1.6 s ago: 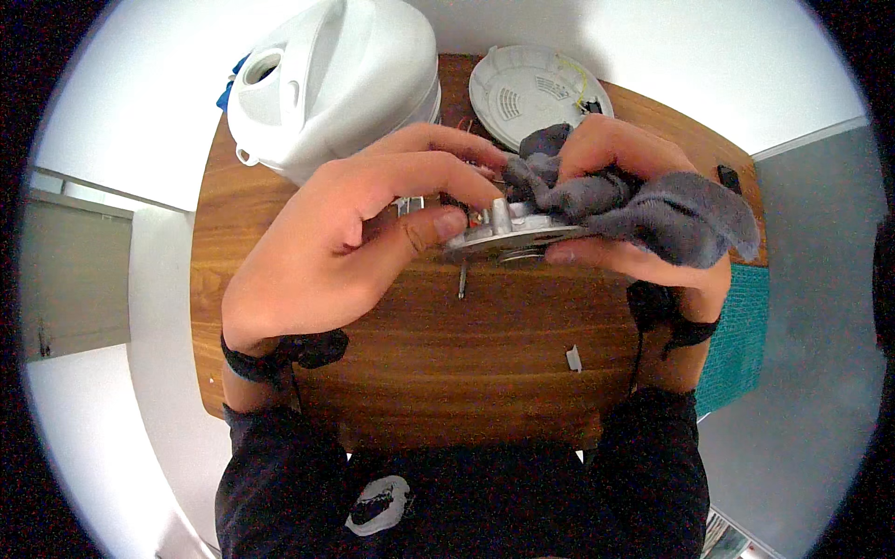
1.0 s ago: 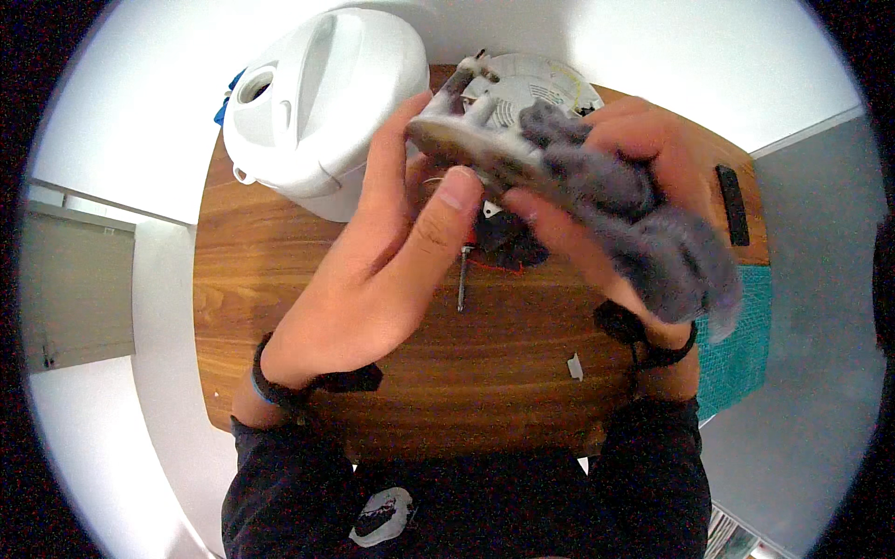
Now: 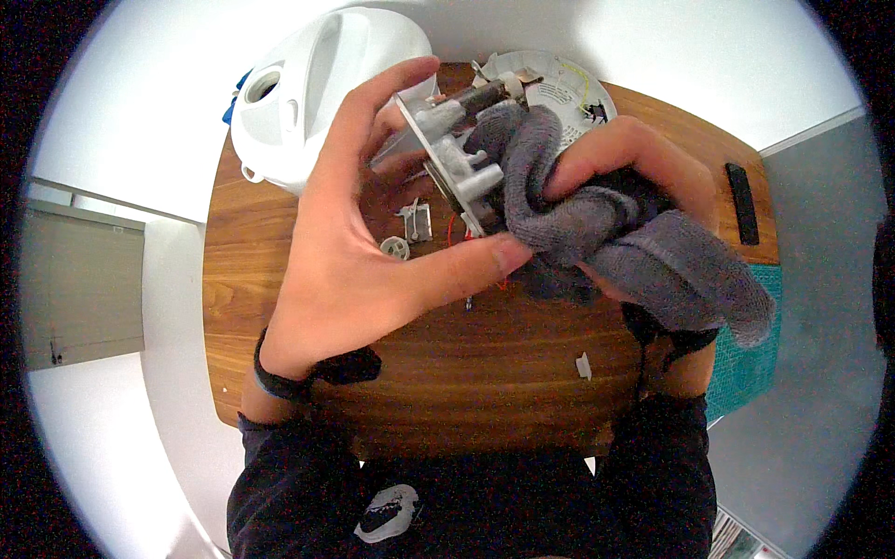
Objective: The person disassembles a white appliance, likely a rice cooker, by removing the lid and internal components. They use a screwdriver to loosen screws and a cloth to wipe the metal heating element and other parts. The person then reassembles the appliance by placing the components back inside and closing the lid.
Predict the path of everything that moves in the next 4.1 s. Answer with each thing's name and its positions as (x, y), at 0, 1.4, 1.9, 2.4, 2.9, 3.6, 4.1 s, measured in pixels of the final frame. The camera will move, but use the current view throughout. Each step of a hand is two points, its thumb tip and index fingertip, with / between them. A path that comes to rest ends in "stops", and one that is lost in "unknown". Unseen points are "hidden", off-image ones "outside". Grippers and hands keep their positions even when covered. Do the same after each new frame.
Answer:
round metal heating plate: (450, 162) (484, 215) (464, 195) (451, 182) (460, 200) (460, 184) (461, 200)
gray cloth: (608, 226) (636, 128) (595, 211) (586, 185) (584, 216) (584, 220) (651, 127)
left hand: (522, 255)/(431, 61) (471, 316)/(488, 108) (460, 280)/(470, 98) (483, 268)/(439, 78) (476, 290)/(454, 99) (489, 281)/(414, 64) (466, 309)/(452, 80)
right hand: (556, 262)/(553, 178) (655, 85)/(666, 39) (572, 257)/(538, 167) (606, 215)/(611, 174) (564, 222)/(562, 143) (597, 148)/(573, 106) (667, 167)/(639, 107)

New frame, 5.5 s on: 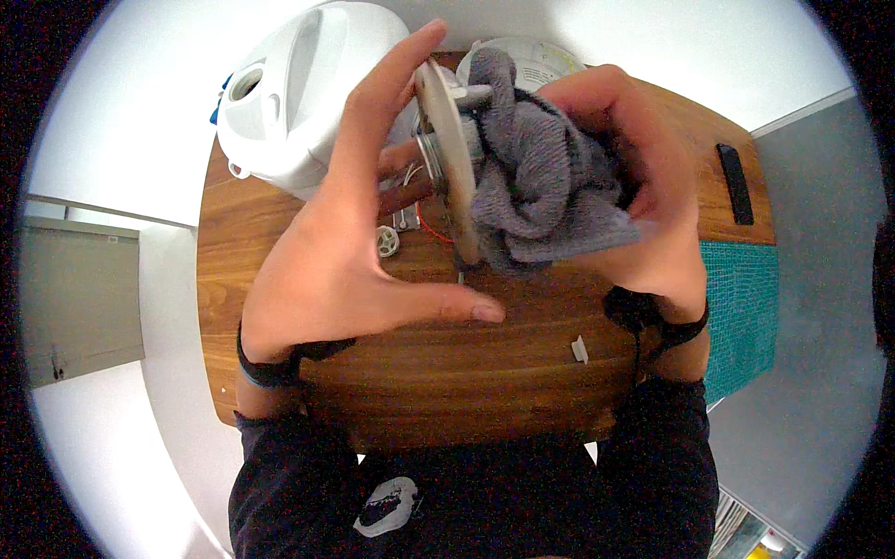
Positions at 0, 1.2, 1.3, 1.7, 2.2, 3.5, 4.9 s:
round metal heating plate: (450, 161) (439, 195) (450, 201) (454, 209) (456, 203) (445, 212) (466, 206)
gray cloth: (543, 175) (525, 190) (547, 186) (511, 143) (583, 103) (540, 169) (531, 193)
left hand: (506, 305)/(420, 30) (458, 304)/(442, 86) (451, 308)/(450, 91) (471, 324)/(442, 81) (466, 332)/(439, 66) (450, 319)/(453, 99) (457, 351)/(456, 86)
right hand: (512, 231)/(520, 114) (535, 238)/(507, 142) (548, 224)/(527, 131) (519, 203)/(501, 107) (579, 151)/(577, 57) (572, 213)/(501, 179) (541, 219)/(489, 128)

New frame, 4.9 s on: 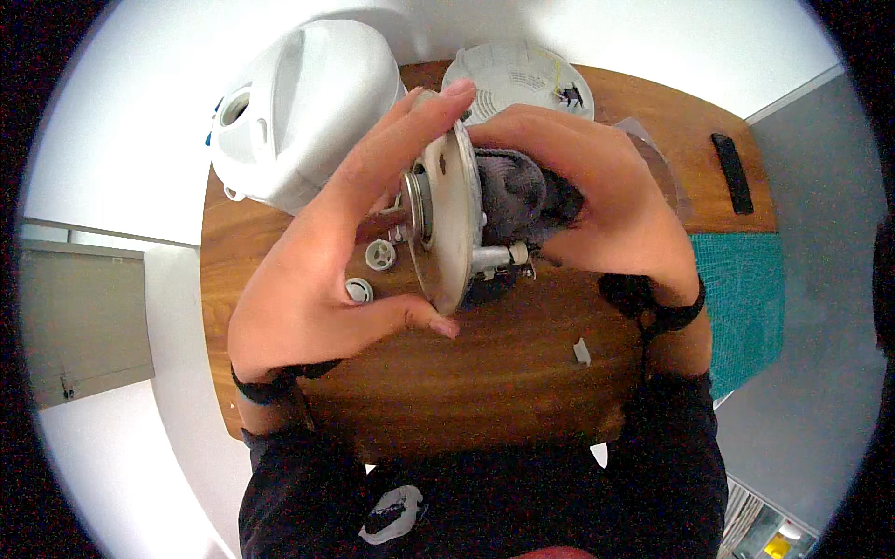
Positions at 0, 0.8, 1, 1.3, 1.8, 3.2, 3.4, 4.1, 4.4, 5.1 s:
round metal heating plate: (449, 217) (407, 219) (417, 222) (388, 196) (360, 199) (354, 165) (342, 153) (312, 153) (312, 167) (331, 187)
gray cloth: (515, 198) (487, 213) (499, 216) (521, 149) (556, 131) (504, 238) (523, 250) (546, 217) (548, 208) (511, 246)
left hand: (452, 360)/(428, 98) (439, 335)/(384, 93) (442, 342)/(398, 99) (432, 306)/(351, 84) (414, 292)/(318, 62) (390, 238)/(316, 69) (371, 216)/(317, 71) (244, 140)/(279, 86) (206, 157)/(279, 98) (209, 142)/(353, 102)
right hand: (528, 223)/(466, 137) (490, 244)/(433, 158) (511, 239)/(453, 165) (539, 164)/(520, 103) (587, 113)/(580, 66) (539, 256)/(535, 218) (573, 230)/(552, 195) (578, 363)/(579, 338) (497, 335)/(414, 289) (447, 227)/(468, 147)

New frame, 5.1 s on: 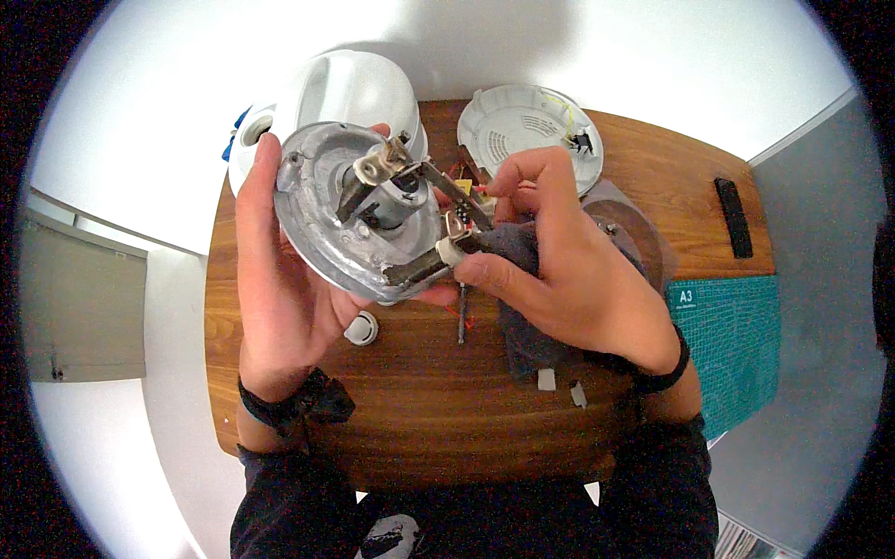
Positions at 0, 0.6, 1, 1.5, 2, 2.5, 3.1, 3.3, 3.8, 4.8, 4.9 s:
round metal heating plate: (361, 212) (382, 228) (394, 225) (380, 207) (389, 224) (402, 232) (393, 238) (385, 229) (394, 235) (422, 259) (429, 266)
gray cloth: (529, 286) (517, 279) (516, 256) (521, 290) (525, 301) (524, 242) (504, 314) (509, 316) (549, 311) (568, 226) (553, 246)
left hand: (243, 148)/(388, 130) (281, 143)/(433, 157) (286, 140)/(417, 139) (446, 330)/(364, 110) (454, 351)/(369, 109) (451, 369)/(389, 110) (446, 391)/(375, 100) (434, 370)/(374, 96) (441, 360)/(378, 95) (413, 317)/(470, 244) (420, 316)/(474, 233)
right hand: (469, 263)/(495, 187) (491, 239)/(453, 191) (476, 261)/(478, 210) (488, 284)/(453, 239) (477, 263)/(473, 240) (475, 238)/(484, 210) (495, 308)/(487, 290) (481, 290)/(476, 276) (545, 288)/(546, 268) (525, 220)/(516, 180) (503, 237)/(493, 201)

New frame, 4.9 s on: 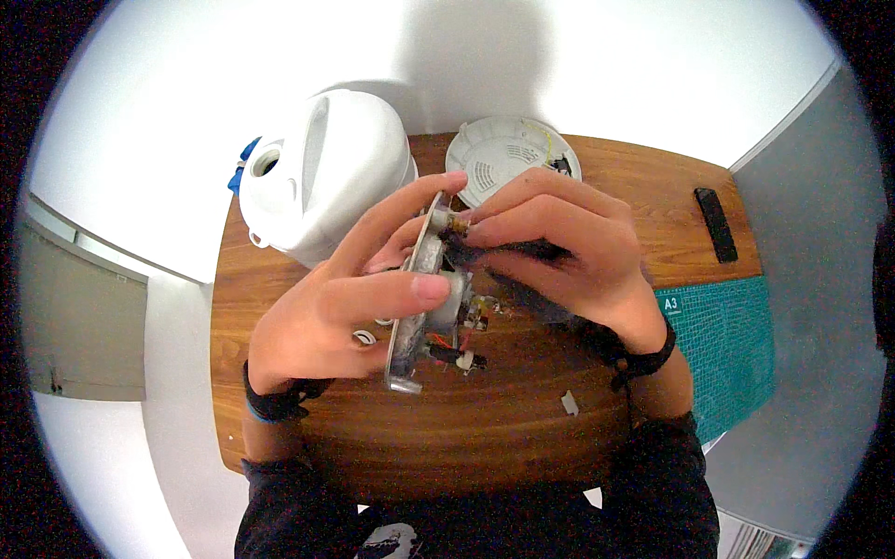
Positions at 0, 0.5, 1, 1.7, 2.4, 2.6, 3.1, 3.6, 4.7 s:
round metal heating plate: (422, 291) (431, 289) (398, 257) (375, 348) (373, 361) (378, 366) (356, 348) (412, 370) (429, 373)
gray cloth: (520, 268) (518, 255) (543, 294) (610, 232) (639, 218) stops
left hand: (416, 335)/(459, 261) (432, 342)/(458, 232) (395, 313)/(401, 164) (365, 391)/(390, 283) (355, 414)/(394, 315) (361, 420)/(392, 316) (372, 411)/(331, 288) (392, 423)/(430, 330) (428, 420)/(438, 329)
right hand: (485, 263)/(473, 234) (477, 251)/(473, 219) (500, 304)/(493, 284) (623, 227)/(620, 211) (561, 304)/(536, 288) (529, 338)/(504, 306) (434, 367)/(434, 341) (512, 353)/(510, 327) (516, 363)/(490, 349)

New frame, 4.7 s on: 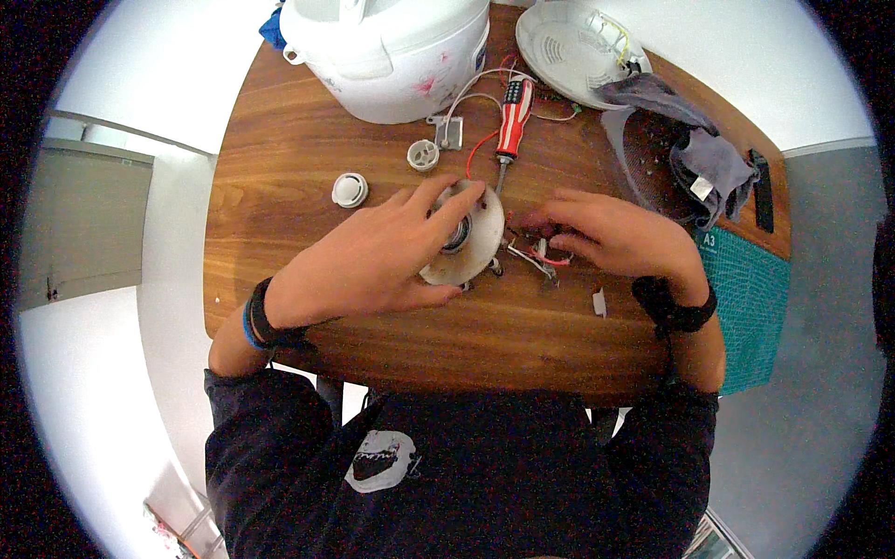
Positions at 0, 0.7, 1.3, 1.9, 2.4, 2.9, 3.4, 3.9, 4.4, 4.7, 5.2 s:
gray cloth: (699, 150) (699, 150) (699, 150) (699, 150) (699, 150) (699, 150) (699, 150) (699, 150) (699, 150) (674, 121) (694, 115)
flag-patterned screwdriver: (512, 131) (511, 123) (513, 119) (516, 116) (515, 119) (515, 120) (514, 120) (516, 121) (535, 133) stops
left hand: (447, 289)/(482, 182) (402, 176)/(427, 135) (388, 178)/(408, 146) (407, 198)/(429, 153) (405, 197)/(418, 159) (407, 195)/(429, 150) (404, 196)/(405, 165) (398, 202)/(392, 175) (402, 193)/(421, 147) (427, 174)/(452, 136) (424, 148)/(437, 137)
right hand: (555, 245)/(529, 224) (525, 176)/(499, 144) (533, 159)/(506, 140) (532, 162)/(505, 142) (533, 162)/(501, 140) (531, 161)/(501, 134) (529, 158)/(506, 139) (535, 166)/(514, 148) (602, 159)/(592, 125) (670, 147)/(669, 106) (717, 87)/(720, 61)

